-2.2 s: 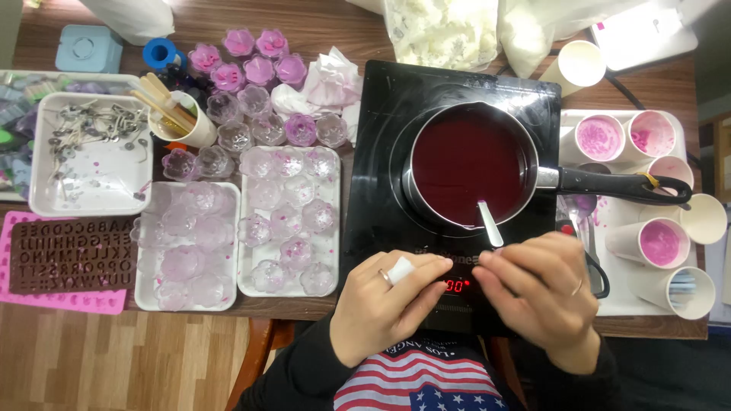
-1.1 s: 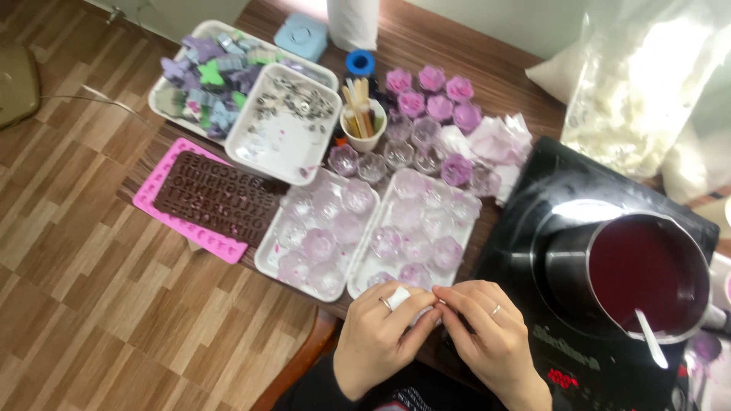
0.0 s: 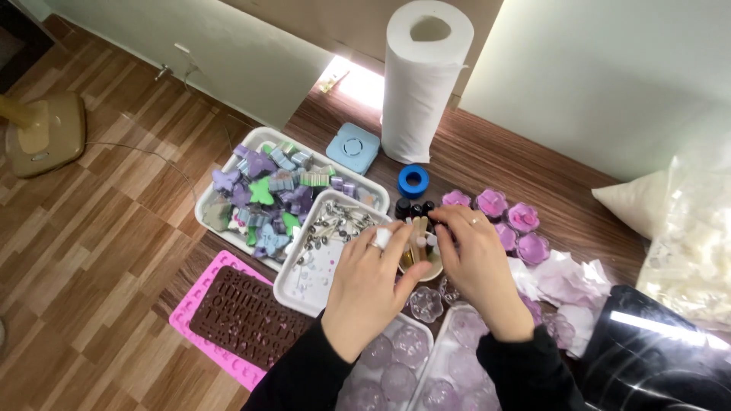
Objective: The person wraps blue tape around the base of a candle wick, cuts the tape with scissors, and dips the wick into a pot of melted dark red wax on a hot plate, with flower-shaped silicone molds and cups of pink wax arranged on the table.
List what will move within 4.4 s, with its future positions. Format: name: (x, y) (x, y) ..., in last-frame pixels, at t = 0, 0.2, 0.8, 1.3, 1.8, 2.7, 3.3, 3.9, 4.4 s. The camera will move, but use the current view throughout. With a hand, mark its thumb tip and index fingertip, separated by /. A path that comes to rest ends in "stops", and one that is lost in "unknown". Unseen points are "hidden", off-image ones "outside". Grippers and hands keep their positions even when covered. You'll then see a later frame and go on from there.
blue spool of white tape: (412, 180) (412, 180) (413, 177) (424, 174) (473, 366) outside outside outside outside
left hand: (425, 266)/(407, 223) (428, 234)/(397, 195) (442, 231)/(397, 186) (441, 231)/(394, 176) outside/(466, 353) outside outside outside outside
right hand: (441, 228)/(435, 215) (424, 200)/(421, 193) (413, 187)/(414, 206) (467, 176)/(422, 189) (537, 403)/(518, 389) outside outside outside outside

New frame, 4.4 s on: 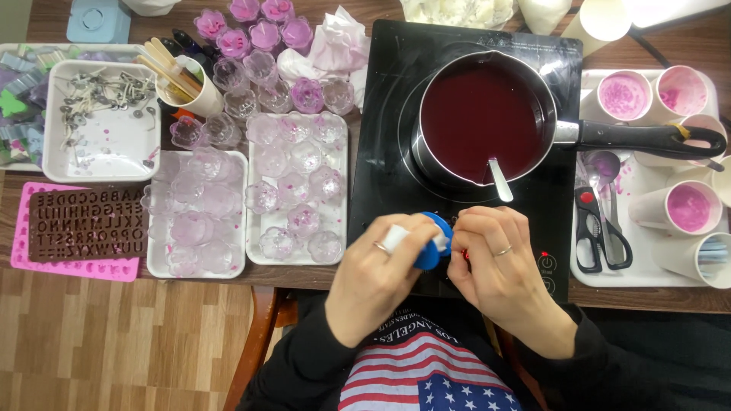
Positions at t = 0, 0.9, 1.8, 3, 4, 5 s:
blue spool of white tape: (433, 240) (431, 238) (440, 251) (444, 252) (447, 250) (445, 246)
left hand: (422, 258)/(435, 222) (426, 258)/(432, 225) (433, 273)/(439, 237) (437, 272)/(445, 239) (445, 269)/(442, 237) (445, 260)/(443, 229)
right hand: (451, 248)/(454, 239) (448, 247)/(450, 234) (453, 253)/(457, 244) (456, 259)/(459, 252) (454, 257)/(469, 252) (467, 253)/(461, 236)

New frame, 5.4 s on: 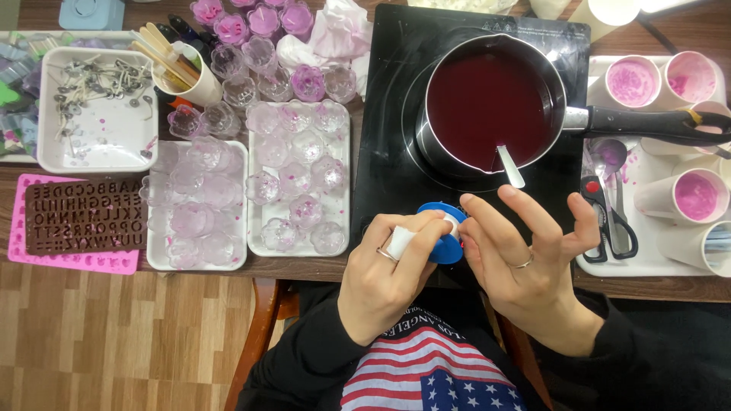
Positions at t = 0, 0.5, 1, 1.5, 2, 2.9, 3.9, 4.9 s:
blue spool of white tape: (444, 232) (446, 238) (443, 235) (439, 229) (430, 233) (443, 289) (447, 274) (446, 271)
left hand: (434, 252)/(444, 217) (441, 257)/(440, 216) (443, 257)/(450, 215) (439, 248)/(441, 213) (448, 254)/(426, 213) (468, 302)/(463, 270) (481, 316)/(475, 245) (472, 305)/(448, 215)
right hand: (466, 235)/(473, 224) (459, 234)/(478, 239) (460, 234)/(470, 232) (453, 234)/(458, 224) (456, 245)/(457, 244) (471, 286)/(481, 277) (499, 273)/(526, 257) (483, 271)/(492, 264)

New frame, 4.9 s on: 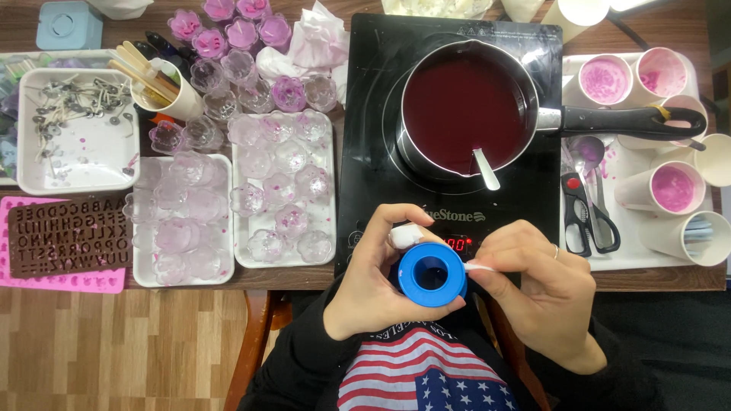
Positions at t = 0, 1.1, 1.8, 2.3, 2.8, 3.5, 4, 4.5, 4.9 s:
blue spool of white tape: (431, 274) (409, 252) (445, 220) (447, 213) (448, 215) (446, 209) (446, 211) (446, 214) (452, 207)
metal spoon: (485, 169) (485, 178) (486, 185) (482, 188) (479, 189) (478, 190) (477, 192) (475, 189) (481, 210)
left hand: (458, 307)/(430, 219) (450, 256)/(448, 240) (463, 227)/(474, 217) (469, 213)/(479, 205) (475, 208)/(476, 196) (468, 214)/(480, 201) (468, 215)/(480, 205) (463, 213)/(482, 194) (464, 208)/(483, 172)
right hand: (468, 272)/(476, 265) (491, 205)/(501, 185) (496, 214)/(500, 196) (490, 216)/(497, 206) (487, 216)/(493, 205) (492, 216)/(488, 211) (492, 214)/(495, 212) (486, 219)/(486, 215) (485, 226)/(482, 214)

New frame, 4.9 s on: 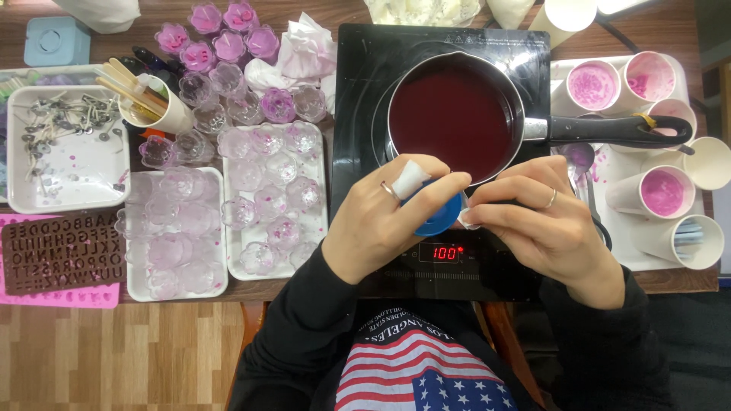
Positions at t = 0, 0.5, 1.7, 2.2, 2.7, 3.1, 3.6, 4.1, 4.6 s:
blue spool of white tape: (435, 209) (445, 207) (434, 209) (413, 200) (393, 200) (401, 198) (399, 197) (387, 195) (385, 204)
metal spoon: (466, 210) (466, 222) (469, 211) (453, 193) (434, 187) (446, 188) (440, 193) (424, 205) (431, 206)
left hand: (449, 209)/(464, 173) (468, 206)/(477, 165) (474, 222)/(455, 167) (446, 214)/(442, 166) (426, 215)/(411, 167) (438, 212)/(417, 161) (428, 210)/(416, 160) (396, 209)/(407, 166) (411, 214)/(414, 171)
right hand: (472, 225)/(468, 213) (469, 214)/(474, 202) (465, 199)/(468, 198) (450, 191)/(455, 185) (434, 191)/(435, 182) (433, 204)/(439, 174) (438, 189)/(440, 188) (431, 205)/(426, 204) (436, 206)/(436, 202)

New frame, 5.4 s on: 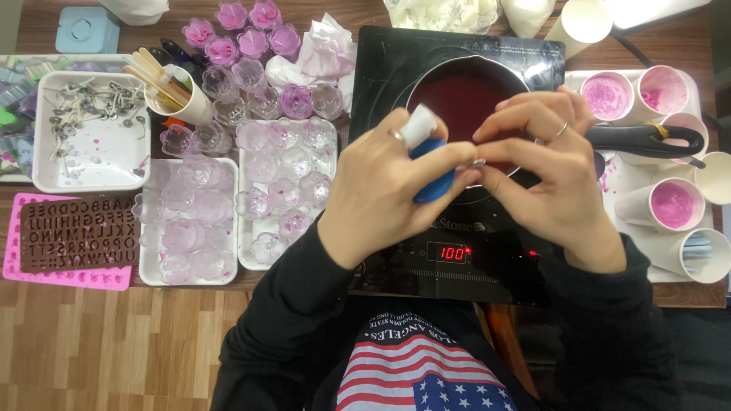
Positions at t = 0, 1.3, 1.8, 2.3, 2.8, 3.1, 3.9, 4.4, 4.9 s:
blue spool of white tape: (431, 170) (449, 156) (440, 168) (434, 182) (424, 176) (425, 177) (433, 180) (443, 181) (440, 184)
metal spoon: (476, 163) (483, 134) (473, 140) (465, 160) (458, 179) (461, 176) (455, 160) hidden hidden
left hand: (477, 176)/(473, 150) (478, 138)/(465, 134) (484, 155)/(459, 146) (464, 191)/(450, 148) (442, 188)/(445, 154) (442, 189)/(458, 161) (462, 169)/(445, 153) (472, 180)/(453, 143) (474, 178)/(443, 145)
right hand: (467, 177)/(477, 163) (474, 141)/(497, 140) (471, 145)/(488, 145) (467, 157)/(470, 162) (461, 173)/(459, 170) (452, 182)/(456, 177) (459, 159)/(460, 152) (475, 161)/(465, 157) (457, 159)/(458, 157)

